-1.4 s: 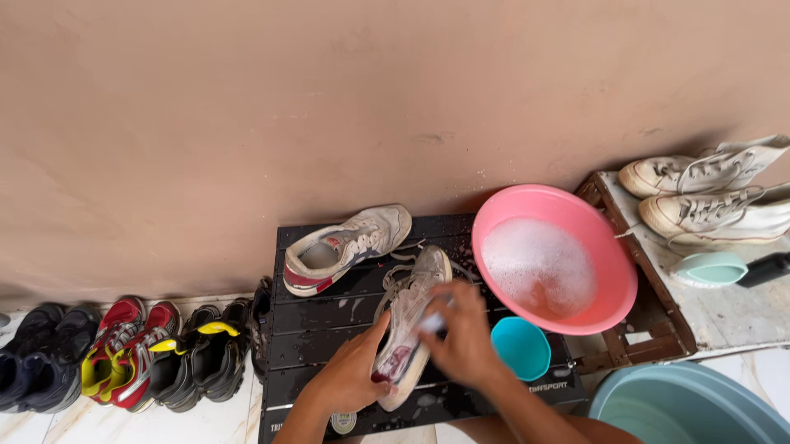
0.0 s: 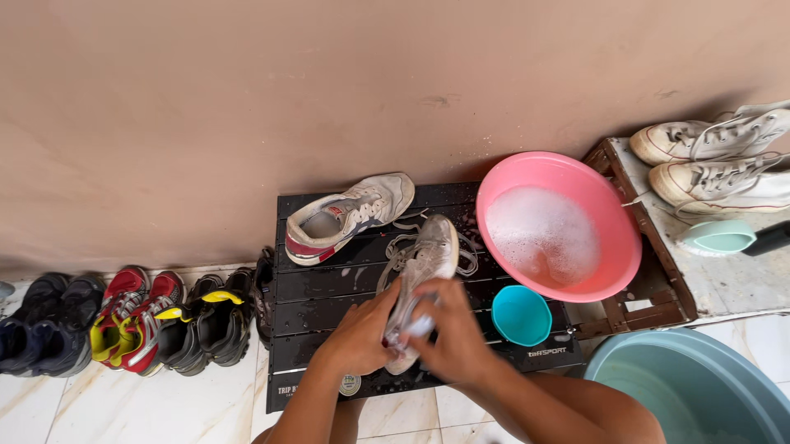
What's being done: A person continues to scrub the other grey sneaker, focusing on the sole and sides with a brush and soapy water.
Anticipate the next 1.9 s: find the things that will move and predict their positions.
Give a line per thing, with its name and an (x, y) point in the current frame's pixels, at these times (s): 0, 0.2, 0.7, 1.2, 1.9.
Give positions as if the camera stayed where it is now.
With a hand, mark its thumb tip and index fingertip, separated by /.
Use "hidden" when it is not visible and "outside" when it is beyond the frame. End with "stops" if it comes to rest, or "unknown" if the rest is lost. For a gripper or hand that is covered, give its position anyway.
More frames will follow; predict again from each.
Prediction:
small pale blue scrub brush: (420, 326) (456, 272) (425, 319) (411, 329) (439, 304)
right hand: (400, 336)/(414, 325) (437, 279)/(453, 269) (405, 337)/(413, 325) (393, 350)/(409, 332) (422, 317)/(431, 306)

